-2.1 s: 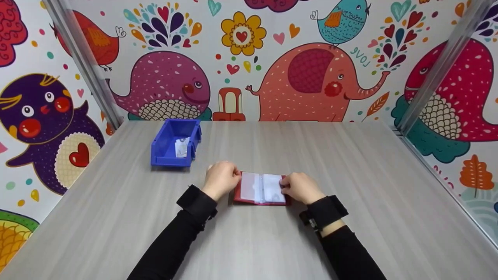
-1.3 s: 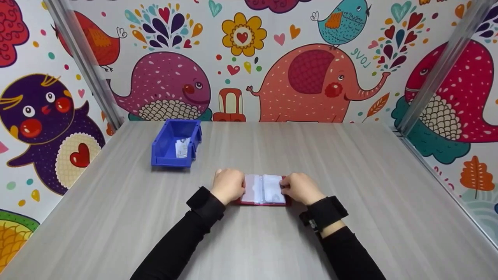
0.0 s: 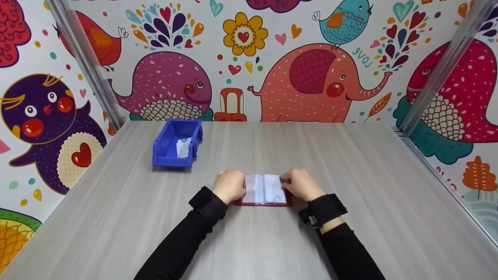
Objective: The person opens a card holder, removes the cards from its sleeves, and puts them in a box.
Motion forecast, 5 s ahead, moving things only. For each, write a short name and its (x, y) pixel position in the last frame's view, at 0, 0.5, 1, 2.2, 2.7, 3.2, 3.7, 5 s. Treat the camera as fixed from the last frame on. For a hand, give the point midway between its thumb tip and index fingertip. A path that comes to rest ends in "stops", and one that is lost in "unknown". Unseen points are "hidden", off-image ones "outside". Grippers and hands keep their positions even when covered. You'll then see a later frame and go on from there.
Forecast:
left hand: (242, 193) (243, 194) (243, 194) (242, 194) (242, 193) (248, 186) (264, 187) (268, 194)

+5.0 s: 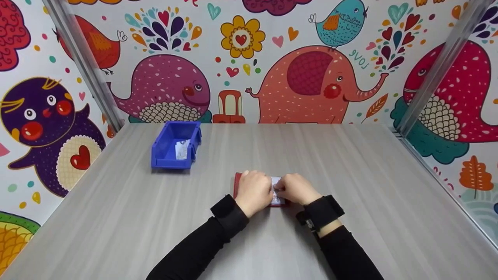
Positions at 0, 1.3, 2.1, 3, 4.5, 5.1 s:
left hand: (266, 195) (259, 192) (239, 192) (238, 195) (253, 191) (256, 194)
right hand: (279, 197) (280, 187) (282, 191) (280, 194) stops

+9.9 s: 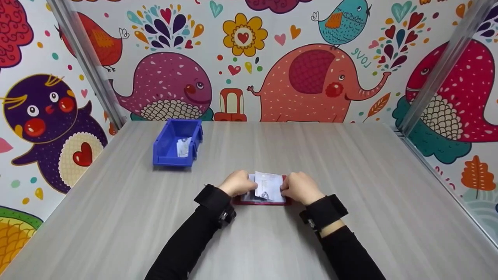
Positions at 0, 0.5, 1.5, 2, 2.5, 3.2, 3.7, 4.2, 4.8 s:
white printed card: (265, 186) (257, 184) (219, 158) (204, 150) (189, 143) (171, 139) (179, 149) stops
left hand: (251, 190) (242, 187) (206, 166) (190, 158) (178, 152) (164, 150) (167, 152) (172, 153) (188, 155)

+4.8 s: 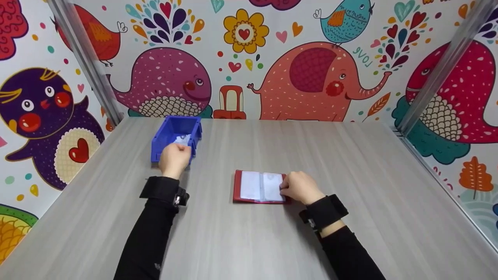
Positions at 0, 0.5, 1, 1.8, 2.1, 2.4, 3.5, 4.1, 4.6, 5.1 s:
left hand: (187, 153) (209, 155) (224, 162) (240, 174) (243, 180) (242, 186) (242, 191) stops

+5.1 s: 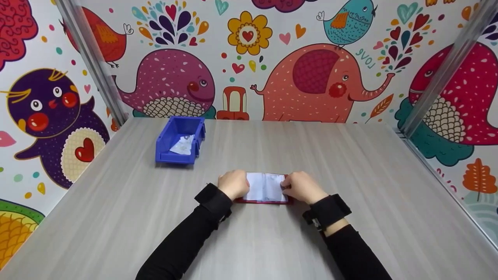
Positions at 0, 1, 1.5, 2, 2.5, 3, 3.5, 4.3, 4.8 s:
left hand: (245, 190) (245, 188) (266, 191) (273, 201) (270, 199) (267, 195) (266, 193) (257, 193) (247, 192)

